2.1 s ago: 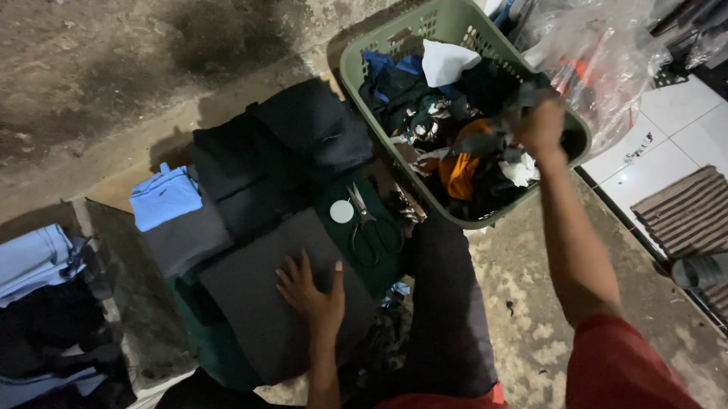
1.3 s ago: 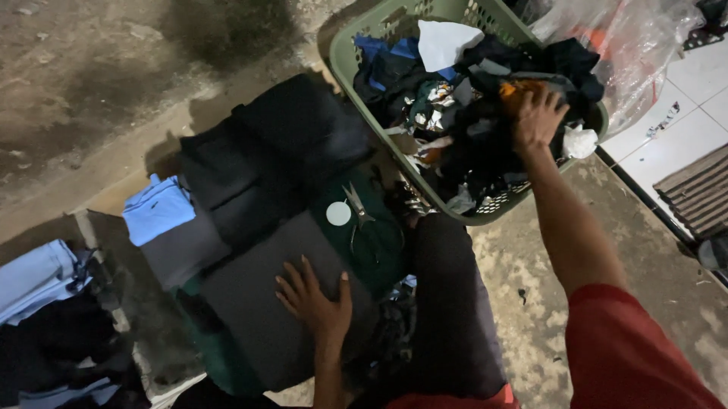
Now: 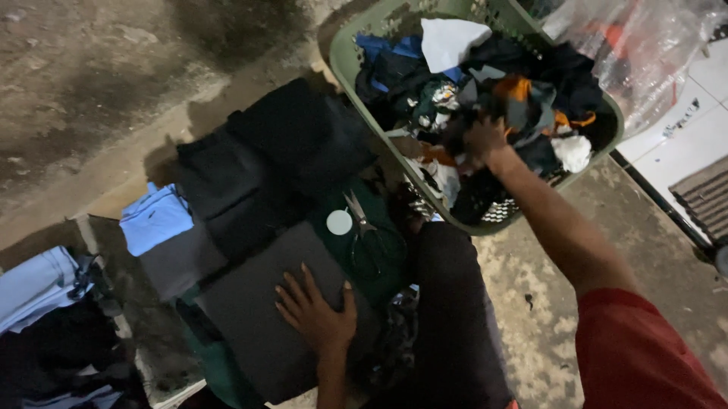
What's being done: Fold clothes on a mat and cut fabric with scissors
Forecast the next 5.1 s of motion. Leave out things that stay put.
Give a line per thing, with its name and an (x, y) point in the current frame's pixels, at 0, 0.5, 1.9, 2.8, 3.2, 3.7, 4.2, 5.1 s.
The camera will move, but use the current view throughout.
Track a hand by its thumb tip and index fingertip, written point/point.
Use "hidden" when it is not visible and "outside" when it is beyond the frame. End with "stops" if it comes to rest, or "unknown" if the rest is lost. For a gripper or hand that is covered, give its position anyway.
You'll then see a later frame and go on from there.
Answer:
large black fabric scrap: hidden (390, 95) (435, 99) (429, 106) (459, 67) (542, 29) outside (526, 93)
dark blue fabric scrap: (389, 48) (389, 48) (482, 115) (470, 129) (464, 137) (469, 167) (479, 221) (479, 221)
left hand: (346, 283)/(301, 267) (354, 283)/(309, 266) (351, 280)/(306, 265) (352, 281)/(305, 265) (351, 278)/(304, 263) (495, 163)/(449, 102) outside outside/(514, 23)
right hand: (476, 154)/(470, 143) (416, 115)/(399, 85) (482, 157)/(490, 143) (434, 137)/(442, 124) (503, 48)/(510, 26) outside outside (668, 1)/(652, 14)

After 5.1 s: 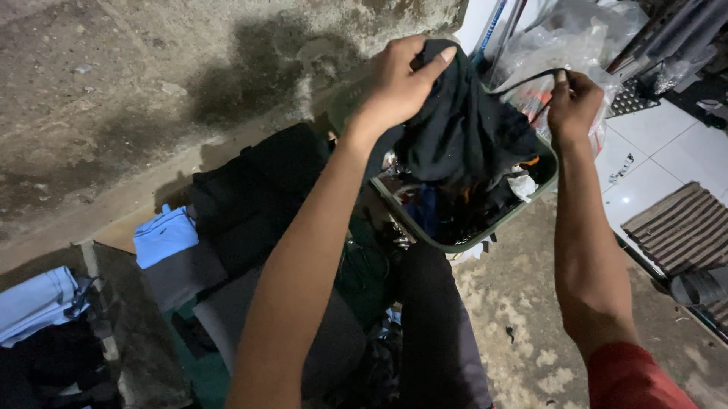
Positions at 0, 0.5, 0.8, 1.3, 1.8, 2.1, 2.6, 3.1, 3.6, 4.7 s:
dark gray folded fabric: (233, 324) (233, 324) (233, 324) (233, 324) (233, 324) (233, 324) (261, 335) (246, 344) (236, 351) (168, 371)
large black fabric scrap: (466, 125) (453, 138) (464, 154) (441, 170) (472, 167) (452, 192) stops
left hand: (450, 50)/(441, 70) (480, 49)/(472, 31) (431, 66)/(398, 95) (465, 79)/(483, 69) (324, 226)/(322, 205) (229, 315)/(216, 316) (240, 328)/(215, 341) (238, 319)/(219, 323) (240, 331)/(213, 314) (182, 360)/(148, 332)
right hand: (560, 69)/(553, 78) (463, 120)/(467, 102) (556, 99)/(535, 70) (457, 163)/(467, 124) (493, 139)/(526, 109) (377, 211)/(381, 204) (293, 269)/(321, 254) (272, 283)/(298, 262) (286, 299)/(282, 271) (290, 270)/(285, 247)

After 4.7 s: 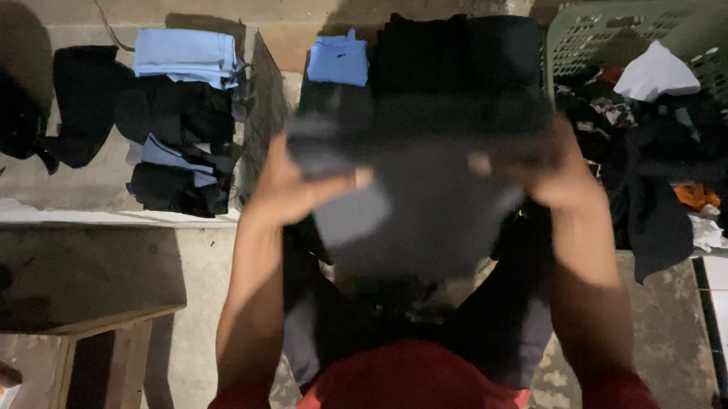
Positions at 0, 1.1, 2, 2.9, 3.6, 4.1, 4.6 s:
dark gray folded fabric: (415, 187) (397, 181) (396, 184) (395, 182) (394, 182) (389, 181) (392, 172)
small light blue folded cloth: (338, 60) (338, 60) (338, 60) (338, 60) (338, 57) (337, 57) (353, 62)
left hand: (361, 183)/(332, 139) (374, 242)/(372, 210) (414, 192)/(395, 148) (403, 189)/(394, 158) (328, 68)/(301, 68) (335, 67)/(319, 68) (337, 67)/(329, 61)
right hand: (475, 165)/(482, 139) (429, 239)/(430, 201) (390, 193)/(400, 147) (429, 168)/(463, 160) (419, 161)/(454, 168) (413, 174)/(450, 166) (414, 163)/(432, 144)

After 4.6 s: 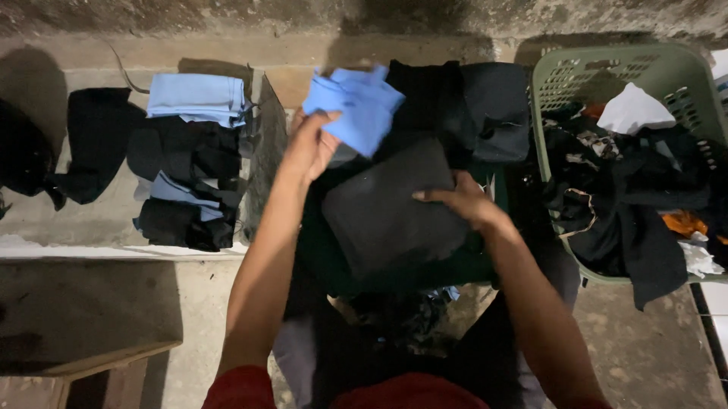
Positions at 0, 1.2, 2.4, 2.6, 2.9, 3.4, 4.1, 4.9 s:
dark gray folded fabric: (394, 208) (353, 119) (338, 134) stops
small light blue folded cloth: (355, 108) (319, 61) (324, 90) (326, 90) (304, 84) (307, 90) stops
large black fabric scrap: (635, 222) (635, 222) (635, 222) (635, 222) (635, 222) (635, 222) (637, 199) (604, 174)
left hand: (340, 112)/(333, 106) (324, 80)/(320, 92) (316, 84)/(301, 86) (322, 90)/(293, 88) (340, 94)/(315, 67) (353, 106)/(326, 71) (475, 201)/(472, 171) (549, 262)/(547, 248)
right hand: (413, 198)/(429, 180) (422, 95)/(376, 115) (357, 137)/(377, 150) (385, 156)/(399, 157) (481, 188)/(485, 188) (523, 232)/(539, 225) (576, 240)/(589, 233) (538, 171)/(538, 167)

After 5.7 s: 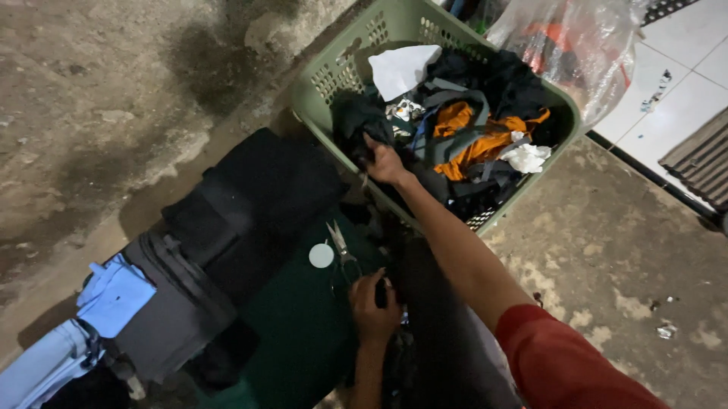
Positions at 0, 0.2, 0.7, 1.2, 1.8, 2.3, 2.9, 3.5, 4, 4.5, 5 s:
large black fabric scrap: (370, 127) (369, 134) (395, 165) (395, 165) hidden hidden hidden hidden hidden hidden hidden
orange fabric scrap: (472, 142) (472, 142) (472, 142) (495, 131) (354, 119) (323, 132) stops
crumpled white scrap: (527, 157) (527, 157) (527, 157) (466, 122) (427, 98) (435, 98) hidden hidden hidden hidden hidden
white colorful patterned scrap: hidden hidden hidden hidden hidden hidden (463, 133) (406, 119) (391, 106) stops
right hand: (365, 160)/(365, 132) (350, 154)/(352, 138) (444, 163)/(478, 124) (419, 149)/(414, 127) (396, 113)/(407, 100) (477, 125)/(489, 124) (398, 110)/(408, 94) (392, 132)/(390, 134) (464, 112)/(475, 124) (478, 113)/(500, 120) (471, 115)/(485, 113)

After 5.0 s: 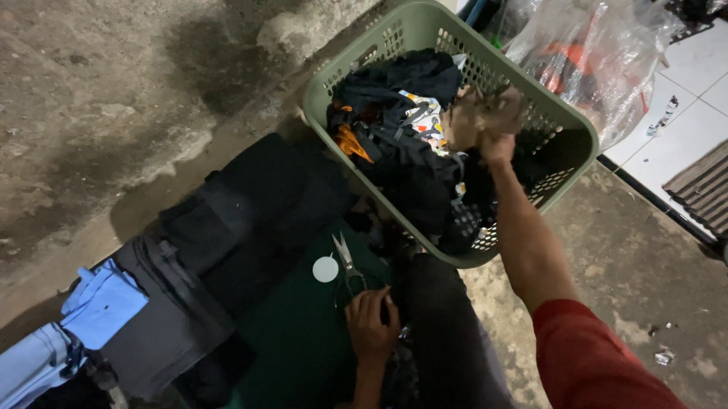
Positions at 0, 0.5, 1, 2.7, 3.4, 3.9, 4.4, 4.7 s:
white colorful patterned scrap: (425, 119) (425, 119) (425, 119) (472, 119) (454, 142) hidden hidden hidden
tan fabric piece: (483, 117) (437, 104) (437, 104) (508, 98) (508, 106) (459, 110) (461, 105) hidden
right hand: (482, 128)/(496, 126) (437, 150)/(431, 138) (469, 118)/(463, 115) (497, 111)/(496, 117) (525, 93)/(522, 98) (458, 140)/(475, 120) (449, 168)/(450, 165) (500, 103)/(495, 78)

